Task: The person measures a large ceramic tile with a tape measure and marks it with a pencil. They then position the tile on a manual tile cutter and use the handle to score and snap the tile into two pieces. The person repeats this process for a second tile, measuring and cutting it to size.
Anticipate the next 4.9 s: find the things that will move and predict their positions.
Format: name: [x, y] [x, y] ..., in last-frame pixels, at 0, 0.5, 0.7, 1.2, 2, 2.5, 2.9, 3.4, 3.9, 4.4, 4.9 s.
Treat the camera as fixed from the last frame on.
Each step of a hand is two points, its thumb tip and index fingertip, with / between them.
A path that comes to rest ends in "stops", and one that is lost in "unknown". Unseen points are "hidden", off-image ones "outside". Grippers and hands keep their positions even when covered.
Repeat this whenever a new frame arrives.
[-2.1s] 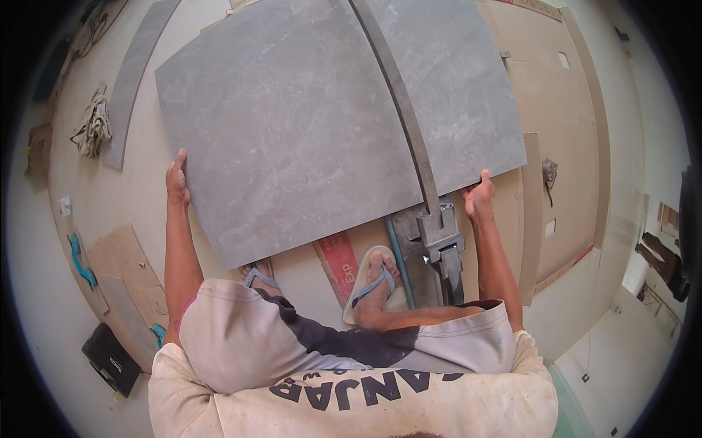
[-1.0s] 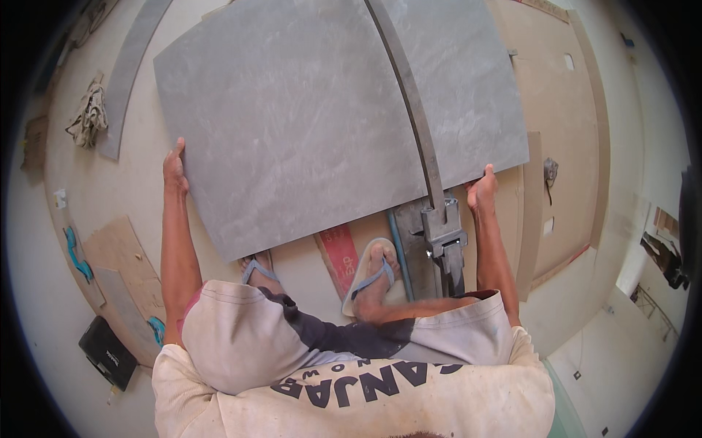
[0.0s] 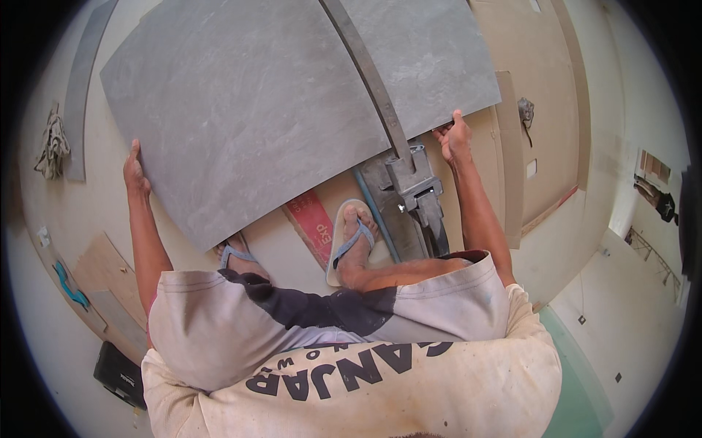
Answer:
large grey ceramic tile: [274, 88] [272, 92] [273, 90] [265, 82] stops
tile cutter lever with teal grip: [435, 232] [435, 232] [435, 232] [435, 232] [435, 232] [436, 235] [442, 234] [448, 224] [444, 210] [439, 203] [439, 207]
left hand: [136, 139]/[145, 139] [134, 140]/[144, 141] [133, 139]/[144, 140] [136, 136]/[145, 140] [134, 111]/[130, 117] [353, 191]/[350, 171] [387, 197]/[385, 182] [379, 171]/[374, 165] [393, 181]/[377, 176] [389, 175]/[372, 174] [392, 184]/[376, 183]
right hand: [458, 110]/[445, 108] [456, 112]/[444, 110] [456, 111]/[443, 110] [454, 113]/[442, 114] [334, 216]/[338, 209] [438, 296]/[452, 280] [442, 307]/[453, 298] [465, 318]/[476, 311] [461, 316]/[471, 306] [449, 296]/[455, 290] [447, 299]/[451, 293]

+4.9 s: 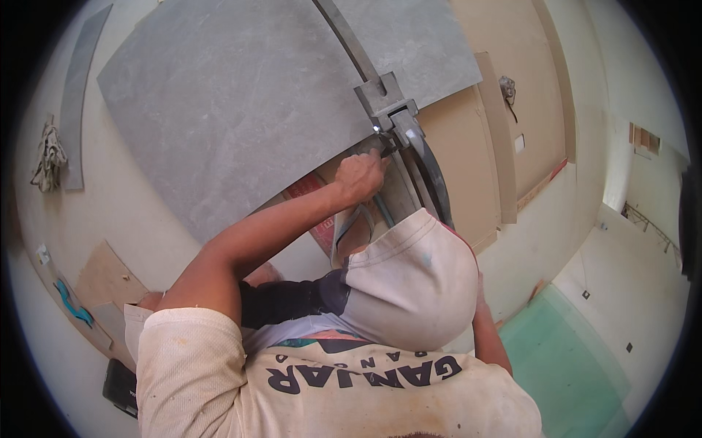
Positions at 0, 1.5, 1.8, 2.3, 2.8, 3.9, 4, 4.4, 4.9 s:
tile cutter lever with teal grip: [434, 181] outside outside outside outside outside outside outside outside
left hand: [387, 163]/[371, 164] outside outside outside outside outside outside outside outside
right hand: [452, 274]/[456, 268] outside outside outside outside outside outside outside outside

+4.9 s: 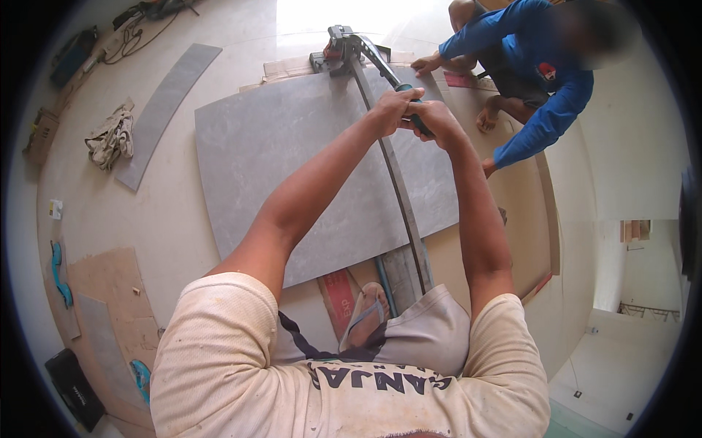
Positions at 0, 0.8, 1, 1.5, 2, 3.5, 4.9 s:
tile cutter lever with teal grip: [384, 70] [387, 87] [381, 81] [392, 89] [436, 176] [463, 388] hidden
left hand: [422, 90]/[422, 100] [418, 109]/[416, 120] [417, 107]/[416, 117] [416, 100]/[418, 116] [392, 145]/[384, 155] [342, 171]/[333, 174] [206, 235]/[195, 231]
right hand: [406, 105]/[409, 118] [403, 125]/[405, 135] [400, 122]/[403, 134] [418, 129]/[420, 140] [464, 239]/[468, 247] [465, 421]/[470, 411] [491, 210]/[502, 222]

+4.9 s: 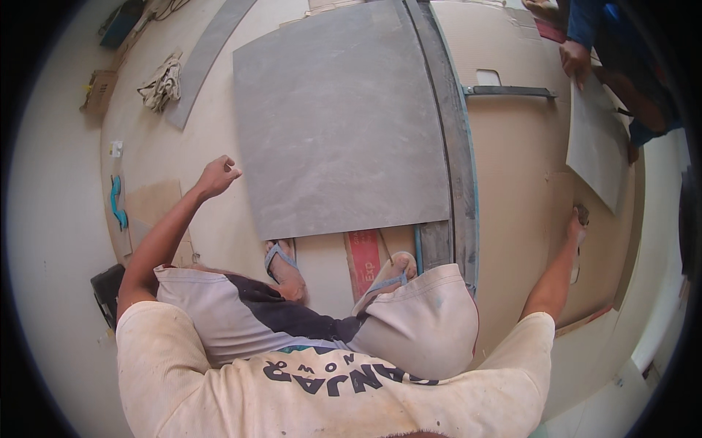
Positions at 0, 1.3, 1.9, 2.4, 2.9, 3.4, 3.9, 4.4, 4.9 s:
large grey ceramic tile: [342, 123] [341, 121] [342, 118] [342, 116] [351, 102] [351, 102] [351, 102] [351, 102] hidden
tape measure: [581, 215] [555, 207] [521, 189] [506, 190] [532, 268] hidden hidden hidden hidden
left hand: [239, 171]/[231, 166] [264, 166]/[260, 161] [268, 163]/[261, 166] [268, 163]/[258, 171] [257, 173]/[248, 169] [94, 225]/[109, 219] [76, 138]/[79, 144] unknown
right hand: [575, 207]/[584, 225] [547, 207]/[555, 216] [507, 191]/[521, 195] [493, 197]/[506, 194] [528, 291]/[543, 285] unknown

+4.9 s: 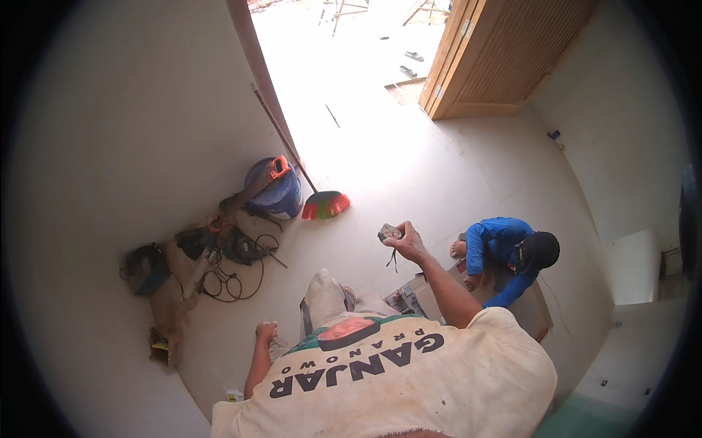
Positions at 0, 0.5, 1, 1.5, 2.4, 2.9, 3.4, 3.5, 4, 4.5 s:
tape measure: [391, 233] [385, 149] [395, 88] [385, 54] [384, 19] [387, 5] [407, 3] [411, 5] stops
left hand: [277, 324]/[277, 327] [325, 196]/[325, 204] [390, 80]/[400, 90] [382, 50]/[387, 55] [386, 22]/[384, 25] [385, 13]/[380, 14] [406, 8]/[402, 9] [409, 10]/[405, 10] [419, 11]/[415, 11] [415, 8]/[412, 8]
right hand: [386, 243]/[399, 231] [383, 149]/[388, 147] [392, 87]/[401, 89] [388, 51]/[389, 55] [406, 20]/[405, 21] [425, 15]/[423, 15] [437, 17]/[435, 19] [438, 19]/[436, 21] [442, 26]/[440, 27] [419, 31]/[417, 32]

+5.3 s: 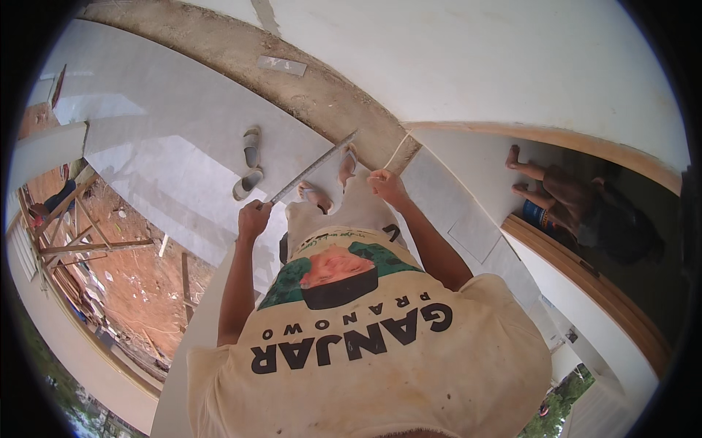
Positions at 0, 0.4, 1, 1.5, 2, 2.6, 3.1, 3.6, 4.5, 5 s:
tape measure: [263, 207] [279, 181] [279, 139] [290, 148] [293, 146] [294, 148] [294, 149] [295, 149] [236, 124] [234, 112]
left hand: [270, 203]/[264, 211] [285, 181]/[279, 187] [282, 140]/[276, 147] [293, 146]/[289, 151] [296, 145]/[292, 150] [297, 145]/[292, 150] [298, 146]/[293, 151] [298, 146]/[293, 152] [240, 121]/[237, 127] [238, 108]/[231, 112]
right hand: [370, 179]/[373, 177] [354, 145]/[354, 152] [339, 98]/[342, 103] [339, 96]/[340, 99] [342, 92]/[342, 94] [344, 92]/[344, 93] [345, 92]/[345, 93] [344, 92]/[344, 93] [346, 108]/[346, 110] [357, 117]/[358, 119]

